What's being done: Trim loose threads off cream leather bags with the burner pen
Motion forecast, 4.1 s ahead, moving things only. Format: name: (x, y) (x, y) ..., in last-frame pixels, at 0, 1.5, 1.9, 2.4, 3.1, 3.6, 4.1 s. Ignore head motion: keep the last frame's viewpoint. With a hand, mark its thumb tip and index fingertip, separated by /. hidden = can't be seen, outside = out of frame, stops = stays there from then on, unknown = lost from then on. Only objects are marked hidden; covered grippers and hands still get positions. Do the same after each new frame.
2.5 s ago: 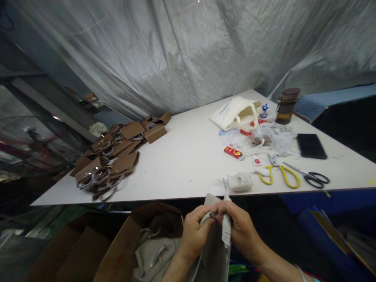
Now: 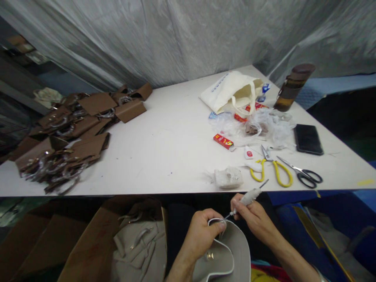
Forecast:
white-wrapped burner pen: (248, 198) (240, 198) (245, 202) (240, 203) (238, 210) (256, 230) (258, 248)
cream leather bag: (224, 254) (215, 252) (214, 252) (214, 254) (215, 253) (217, 261) outside
left hand: (224, 227)/(225, 227) (213, 220)/(210, 218) (212, 218)/(210, 218) (212, 218)/(209, 217) (212, 214)/(208, 215) (213, 218)/(208, 220) (209, 224)/(205, 223)
right hand: (233, 199)/(234, 214) (226, 188)/(226, 188) (229, 200)/(228, 212) (224, 203)/(224, 215) (221, 208)/(219, 215) (234, 217)/(225, 210) (236, 227)/(230, 225)

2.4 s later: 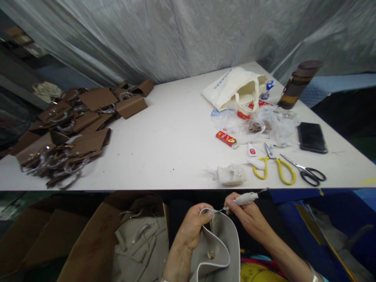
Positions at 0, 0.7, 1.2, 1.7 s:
white-wrapped burner pen: (243, 200) (242, 206) (260, 225) (262, 243)
cream leather bag: (217, 248) (218, 248) (220, 255) outside
right hand: (227, 199)/(227, 211) (224, 204)/(222, 211) (238, 213)/(228, 206) (240, 222)/(234, 221)

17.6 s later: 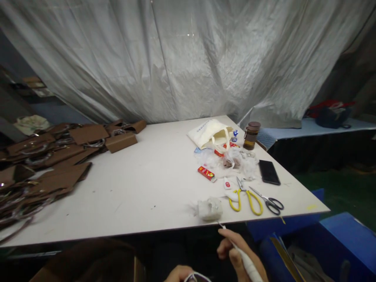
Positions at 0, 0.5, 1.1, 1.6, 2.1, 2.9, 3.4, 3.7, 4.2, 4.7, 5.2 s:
white-wrapped burner pen: hidden (254, 234) (230, 220) (225, 219) (234, 222) (230, 227) (244, 223) (231, 219) (218, 225) (227, 223) (224, 228)
cream leather bag: hidden hidden (210, 262) (210, 272) (216, 280) outside (211, 277) (206, 274) (202, 276) (203, 278) (205, 281)

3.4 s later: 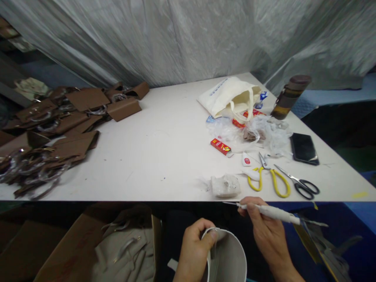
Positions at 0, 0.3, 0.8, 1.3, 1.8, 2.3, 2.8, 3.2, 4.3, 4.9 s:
white-wrapped burner pen: (274, 213) (255, 206) (237, 210) (249, 210) (244, 214) outside outside outside outside (221, 280)
cream leather bag: (226, 257) (221, 254) (216, 257) (218, 260) (219, 262) (219, 269) (223, 281) outside outside (170, 280)
left hand: (217, 233)/(215, 238) (213, 228)/(211, 231) (211, 228)/(208, 230) (215, 228)/(211, 231) (214, 228)/(211, 232) (214, 232)/(210, 233) (216, 239)/(211, 242) (203, 235)/(199, 238) (114, 272)/(114, 263) (126, 266)/(119, 261)
right hand: (248, 204)/(242, 207) (235, 196)/(231, 196) (223, 198)/(221, 196) (231, 209)/(229, 224) (226, 213)/(224, 225) (225, 261)/(224, 259) (259, 270)/(244, 258) (266, 259)/(249, 243) outside outside/(208, 281)

